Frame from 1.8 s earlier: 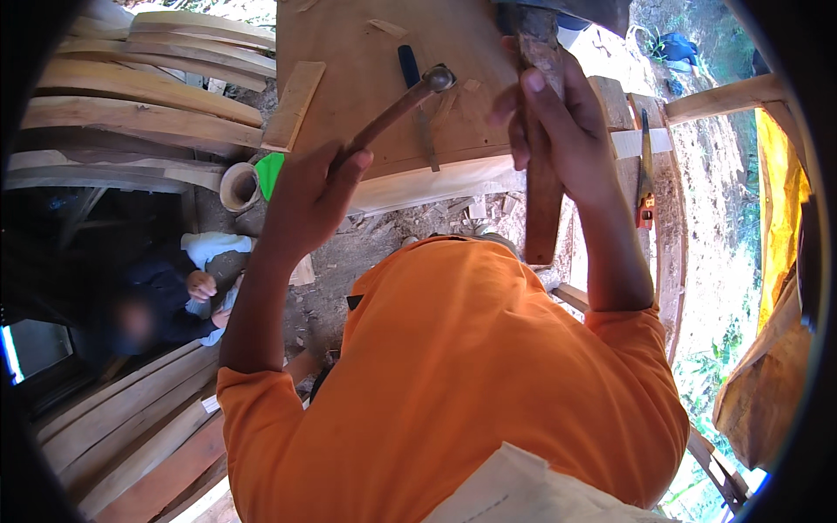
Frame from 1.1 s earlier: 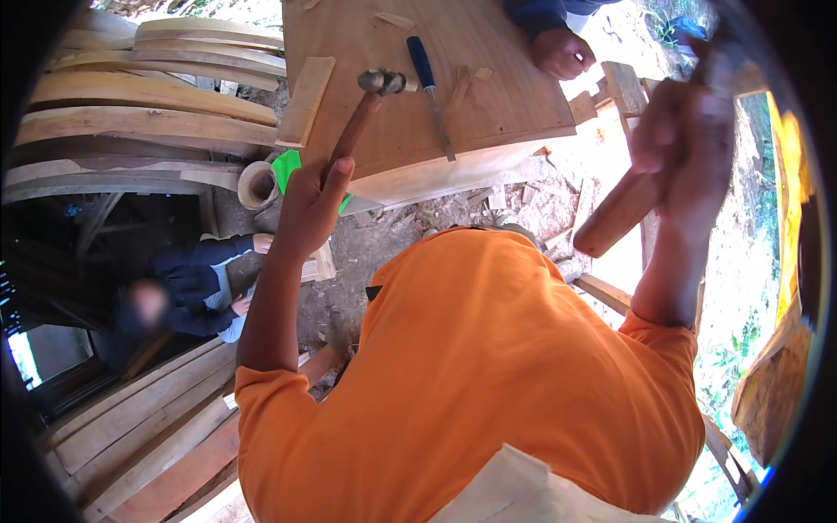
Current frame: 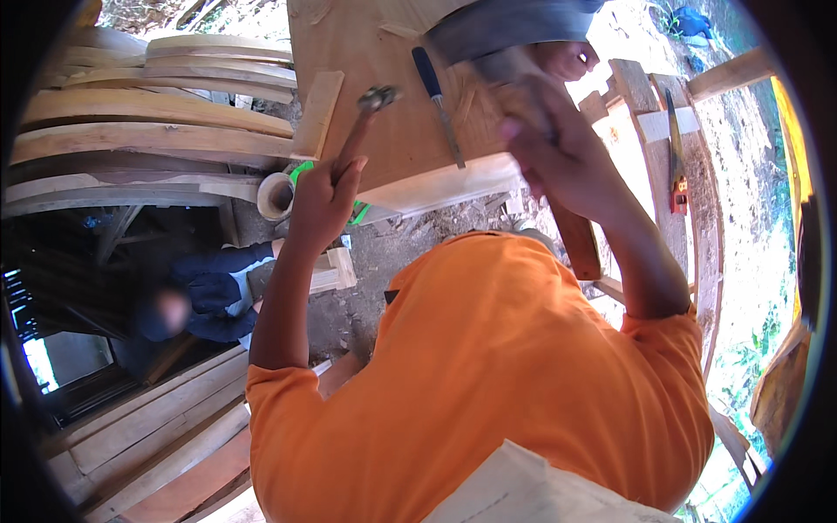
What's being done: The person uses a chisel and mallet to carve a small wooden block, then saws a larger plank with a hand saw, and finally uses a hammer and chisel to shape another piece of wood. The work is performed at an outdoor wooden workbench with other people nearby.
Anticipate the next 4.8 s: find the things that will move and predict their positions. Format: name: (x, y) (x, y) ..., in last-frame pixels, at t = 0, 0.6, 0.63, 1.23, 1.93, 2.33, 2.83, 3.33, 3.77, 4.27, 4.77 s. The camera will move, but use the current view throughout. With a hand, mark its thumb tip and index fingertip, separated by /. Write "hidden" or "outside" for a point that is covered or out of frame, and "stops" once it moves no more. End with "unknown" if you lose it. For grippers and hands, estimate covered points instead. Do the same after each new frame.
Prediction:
small ball-peen hammer: (356, 137) (349, 130) (354, 134) (309, 127) (304, 90) (332, 78) (323, 110) (314, 104) (442, 140) (396, 164) (358, 247)
wooden-handled axe: (539, 131) (550, 107) (486, 129) (604, 82) (550, 77) (539, 76) (566, 51) (548, 57) (525, 77) (479, 80) (360, 144)
left hand: (361, 162)/(351, 182) (354, 152)/(338, 179) (357, 150)/(341, 177) (322, 136)/(313, 164) (307, 98)/(278, 105) (330, 97)/(312, 113) (324, 127)/(330, 130) (317, 112)/(340, 144) (430, 154)/(452, 188) (407, 182)/(415, 198) (403, 243)/(384, 257)
right hand: (516, 124)/(512, 86) (555, 56)/(550, 13) (500, 82)/(504, 27) (579, 32)/(554, 20) (536, 71)/(523, 49) (527, 84)/(526, 59) (543, 51)/(539, 27) (514, 59)/(508, 24) (472, 75)/(483, 22) (445, 79)/(443, 51) (315, 128)/(325, 115)

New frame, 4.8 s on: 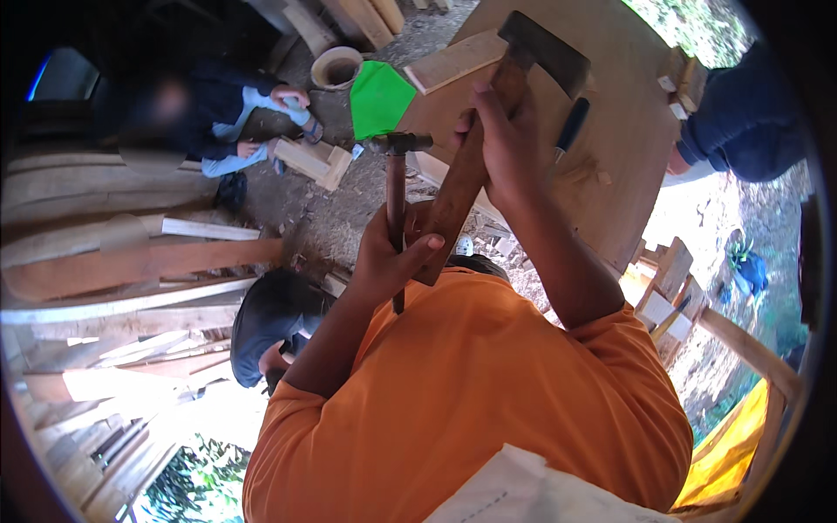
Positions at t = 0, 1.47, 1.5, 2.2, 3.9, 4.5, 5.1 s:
small ball-peen hammer: (396, 203) (245, 133) (246, 133) (227, 155) outside (657, 6) (687, 52)
wooden-handled axe: (487, 131) (243, 95) (246, 93) hidden hidden hidden hidden
blue-handled chisel: (562, 148) (582, 116) (574, 113) outside outside (667, 23) (692, 40)
small flat wooden block: (454, 61) (454, 61) (454, 61) outside outside (646, 25) (663, 29)
left hand: (436, 237)/(409, 230) (248, 112)/(255, 117) (245, 113)/(252, 119) (234, 158)/(233, 170) outside (662, 8)/(661, 16) (690, 50)/(685, 61)
right hand: (470, 82)/(482, 76) (589, 93)/(599, 110) (581, 75)/(590, 93) outside outside (667, 29)/(665, 41) (681, 33)/(681, 51)

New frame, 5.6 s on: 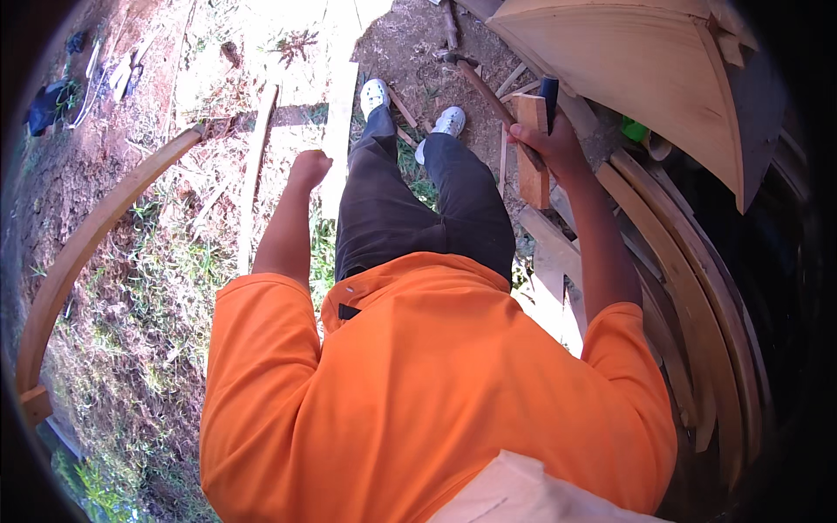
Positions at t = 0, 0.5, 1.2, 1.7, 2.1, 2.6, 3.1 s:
small ball-peen hammer: (494, 105) (537, 129) (463, 102) (457, 88) (451, 81) (456, 83) (442, 65)
blue-handled chisel: (549, 111) (557, 115) (472, 119) (471, 111) (467, 106) (471, 107) (460, 90)
small flat wooden block: (532, 150) (539, 141) (472, 124) (472, 117) (468, 111) (472, 112) (461, 94)
thin pale curved plank: (340, 115) (340, 115) (340, 115) (343, 108) (328, 148) (316, 162) (330, 157)
left hand: (330, 161)/(326, 164) (347, 223)/(339, 216) (353, 128)/(327, 119) (349, 137)/(328, 129) (338, 150)/(320, 140) (326, 166)/(329, 159) (334, 163)/(314, 141)
right hand: (515, 130)/(520, 112) (533, 113)/(534, 107) (471, 109)/(472, 110) (468, 100)/(473, 96) (464, 93)/(465, 89) (468, 96)/(468, 91) (457, 78)/(456, 75)

